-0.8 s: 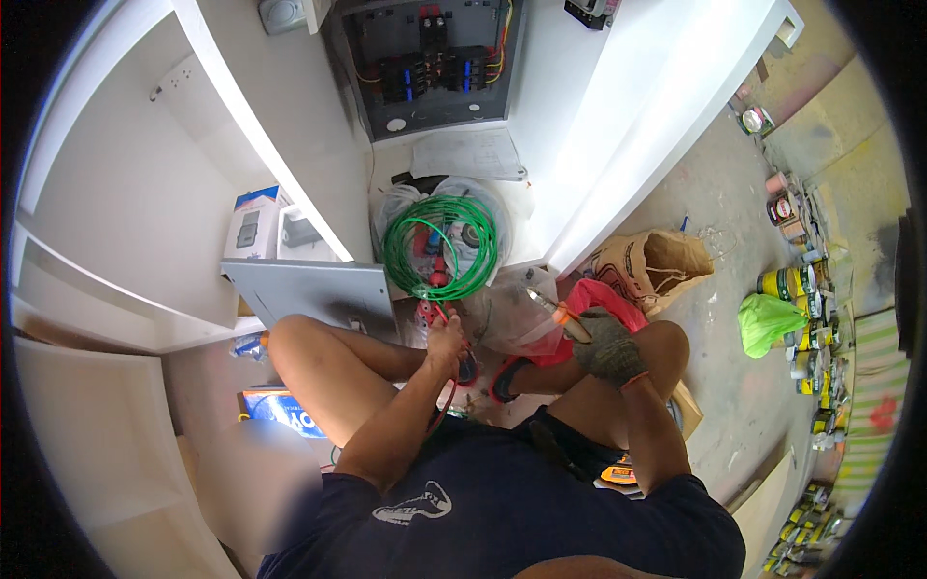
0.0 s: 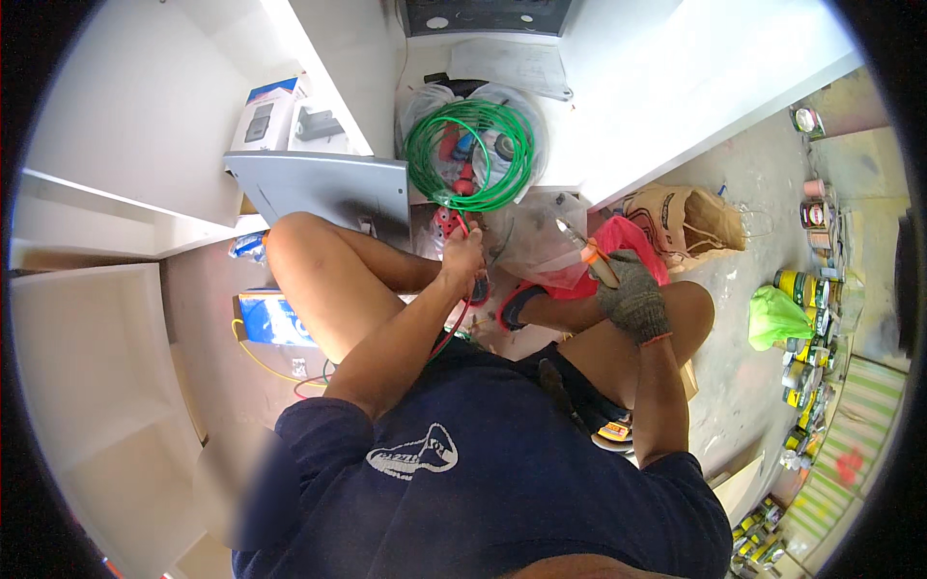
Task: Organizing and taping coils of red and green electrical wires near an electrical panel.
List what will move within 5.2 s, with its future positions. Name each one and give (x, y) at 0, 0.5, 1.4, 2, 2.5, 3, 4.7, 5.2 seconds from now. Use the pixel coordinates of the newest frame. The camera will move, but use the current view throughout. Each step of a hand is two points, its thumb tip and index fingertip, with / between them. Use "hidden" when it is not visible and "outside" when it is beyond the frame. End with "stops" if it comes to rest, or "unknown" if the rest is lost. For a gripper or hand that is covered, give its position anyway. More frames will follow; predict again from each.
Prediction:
green wire coil: (469, 155) (469, 155) (469, 155) (469, 155) (457, 173) (457, 156) (832, 255) (814, 34)
orange-handled pliers: (589, 253) (582, 253) (593, 185) (553, 157) stops
red wire: (462, 313) (457, 317) (230, 433) (252, 409) stops
left hand: (478, 229)/(478, 225) (472, 232)/(470, 230) (199, 372)/(197, 385) (319, 355)/(298, 335) (353, 317)/(367, 312) (477, 213)/(460, 183) unknown
right hand: (602, 282)/(603, 265) (601, 285)/(601, 264) (583, 227)/(581, 223) (542, 181)/(554, 173) (476, 192)/(481, 200) (486, 185)/(478, 172) unknown

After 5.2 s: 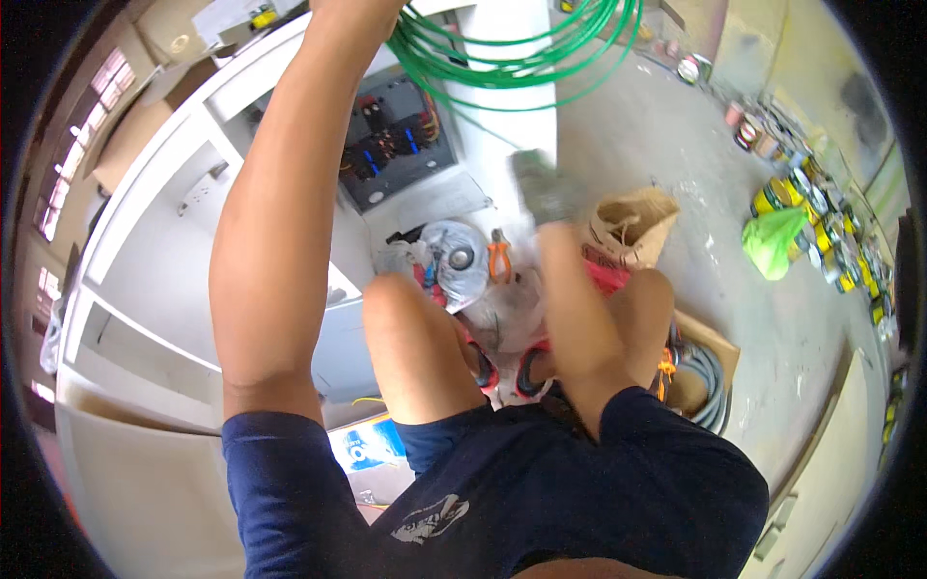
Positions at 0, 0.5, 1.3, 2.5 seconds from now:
green wire coil: (514, 29) (474, 319) (458, 327) (463, 330)
left hand: outside/(331, 5) (409, 329)/(414, 351) (428, 286)/(417, 284) (437, 304)/(430, 278)
right hand: (544, 164)/(504, 162) (698, 162)/(680, 135) (537, 267)/(521, 244) (497, 306)/(479, 283)

